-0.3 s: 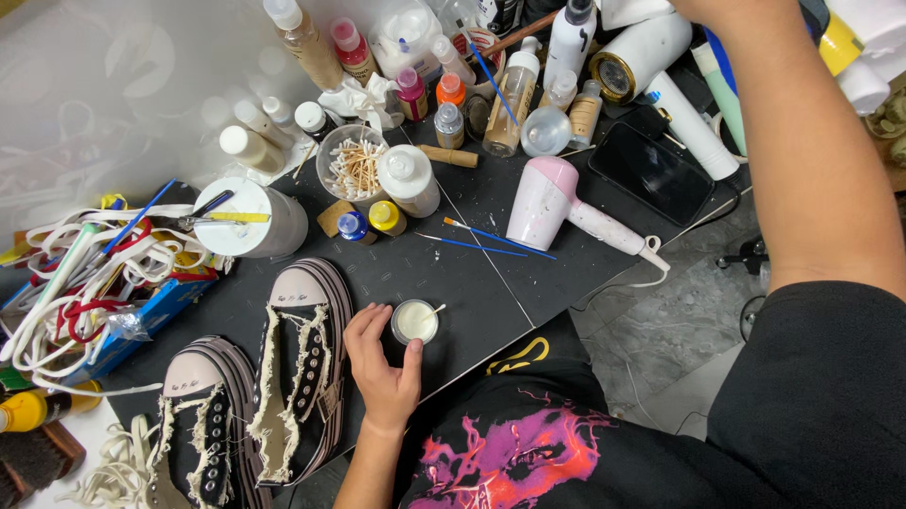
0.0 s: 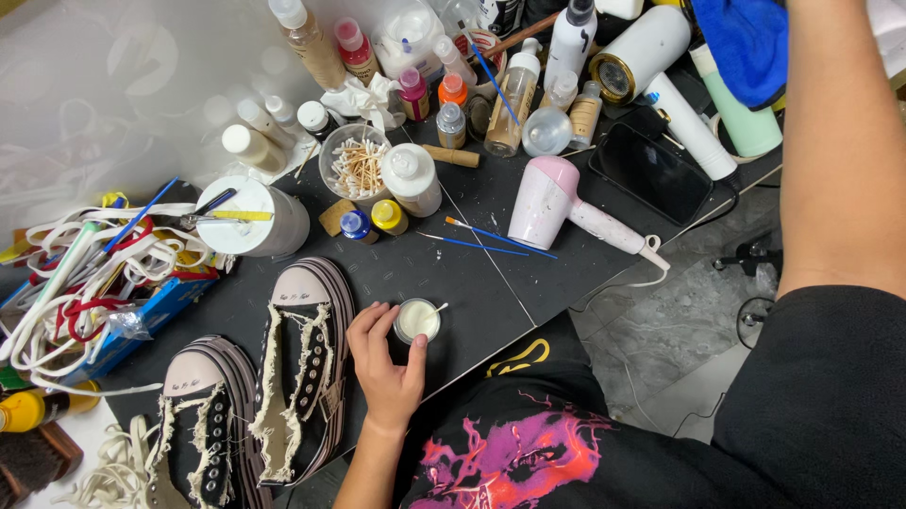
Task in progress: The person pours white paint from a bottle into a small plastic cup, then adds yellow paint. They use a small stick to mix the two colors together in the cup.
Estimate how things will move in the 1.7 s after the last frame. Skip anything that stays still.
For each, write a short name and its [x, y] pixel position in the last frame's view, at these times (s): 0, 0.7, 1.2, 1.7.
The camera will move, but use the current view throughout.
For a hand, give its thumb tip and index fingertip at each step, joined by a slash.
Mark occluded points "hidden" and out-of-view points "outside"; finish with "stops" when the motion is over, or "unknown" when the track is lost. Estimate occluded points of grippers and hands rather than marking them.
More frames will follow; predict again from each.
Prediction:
right hand: [624, 12]/outside [614, 11]/[626, 1] [588, 43]/[600, 24] [640, 0]/outside

